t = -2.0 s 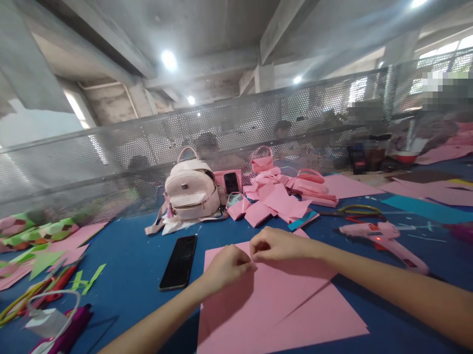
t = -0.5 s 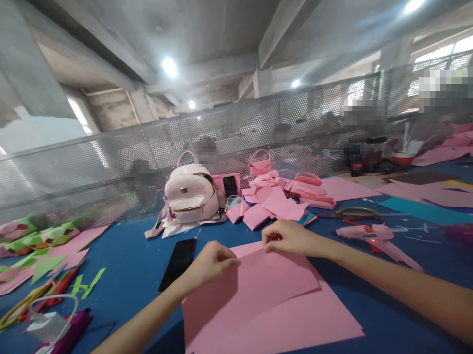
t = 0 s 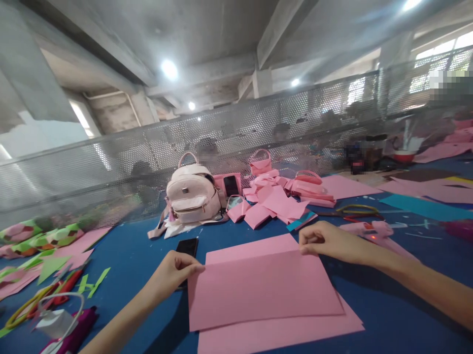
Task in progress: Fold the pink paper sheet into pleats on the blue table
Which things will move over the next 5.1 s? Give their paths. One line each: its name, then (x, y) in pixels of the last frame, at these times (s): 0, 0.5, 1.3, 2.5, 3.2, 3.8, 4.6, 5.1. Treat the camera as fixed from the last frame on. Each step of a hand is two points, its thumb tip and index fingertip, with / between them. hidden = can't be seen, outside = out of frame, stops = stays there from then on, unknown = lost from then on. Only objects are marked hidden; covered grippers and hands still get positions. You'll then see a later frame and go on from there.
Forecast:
pink paper sheet: (260, 288) (259, 282) (255, 266) (254, 266) (264, 266) (265, 262) (265, 249) (256, 270)
left hand: (206, 265)/(199, 282) (206, 262)/(211, 253) (246, 281)/(249, 286) (250, 283)/(260, 275) (248, 261)/(251, 275) (227, 262)/(227, 278) (211, 247)/(213, 253) (223, 254)/(221, 265)
right hand: (298, 252)/(311, 255) (293, 240)/(307, 246) (296, 280)/(286, 270) (321, 306)/(287, 262) (285, 239)/(289, 237) (298, 217)/(297, 213) (306, 204)/(308, 202) (269, 231)/(262, 228)

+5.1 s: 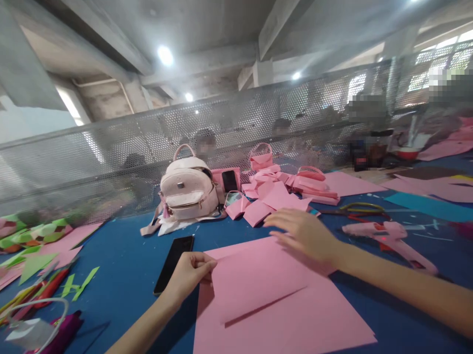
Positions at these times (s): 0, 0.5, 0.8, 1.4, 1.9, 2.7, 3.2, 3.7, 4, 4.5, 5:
pink paper sheet: (259, 276) (249, 272) (256, 271) (264, 270) (264, 274) (266, 267) (261, 271) (265, 270) (265, 269) (265, 268) (265, 262)
left hand: (222, 258)/(218, 269) (220, 253)/(221, 260) (239, 272)/(250, 266) (205, 320)/(240, 303) (204, 317)/(229, 315) (256, 285)/(278, 277) (217, 317)/(241, 302) (207, 312)/(234, 302) (209, 294)/(237, 270) (250, 299)/(273, 290) (281, 293)/(304, 277)
right hand: (273, 232)/(265, 228) (233, 249)/(239, 251) (232, 250)/(238, 249) (234, 254)/(238, 251) (234, 255)/(240, 253) (234, 253)/(239, 249) (233, 254)/(239, 251) (235, 256)/(240, 251) stops

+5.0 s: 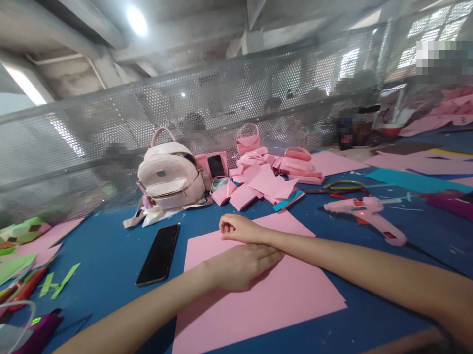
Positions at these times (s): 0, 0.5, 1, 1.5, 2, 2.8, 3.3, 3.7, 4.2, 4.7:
pink paper sheet: (248, 245) (243, 246) (241, 247) (241, 246) (244, 247) (237, 238) (227, 230) (230, 240) (233, 251) (228, 237)
left hand: (261, 273)/(284, 255) (302, 275)/(298, 266) (330, 285)/(332, 242) (250, 329)/(258, 263) (196, 337)/(206, 291) (207, 238)/(205, 235) unknown
right hand: (221, 239)/(223, 233) (221, 240)/(221, 235) (221, 241)/(221, 236) (221, 223)/(222, 228) (242, 232)/(239, 226) (251, 219)/(248, 217) (242, 213)/(241, 217) (268, 258)/(248, 255) (270, 251)/(273, 267) (262, 233)/(271, 245)

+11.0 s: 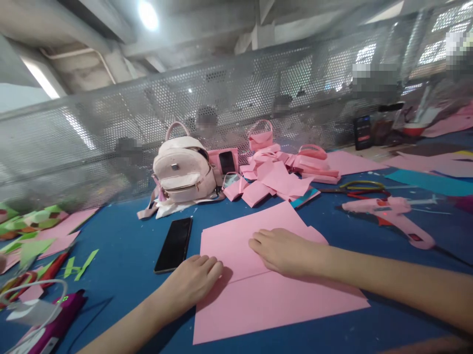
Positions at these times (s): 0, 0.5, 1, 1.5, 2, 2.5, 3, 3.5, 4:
left hand: (218, 271)/(218, 275) (217, 285)/(240, 280) (209, 292)/(224, 286) (215, 286)/(249, 275) (244, 286)/(275, 268) (278, 283)/(305, 258) (308, 265)/(329, 250) (287, 270)/(302, 256) (229, 228)/(230, 211)
right hand: (265, 253)/(261, 255) (264, 254)/(261, 254) (264, 254)/(261, 254) (265, 255)/(261, 255) (263, 252)/(265, 257) (265, 245)/(258, 254) (266, 243)/(264, 252) (286, 227)/(280, 232) (311, 241)/(307, 249)

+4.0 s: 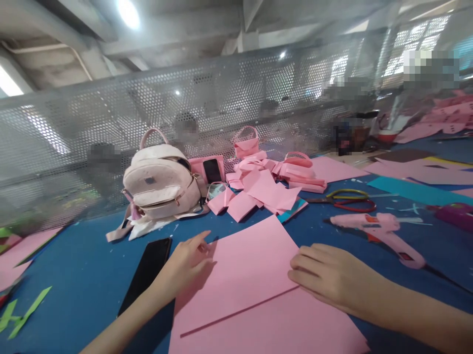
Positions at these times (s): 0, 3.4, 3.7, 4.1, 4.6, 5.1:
pink paper sheet: (242, 275) hidden (231, 269) (232, 272) (232, 279) (230, 290)

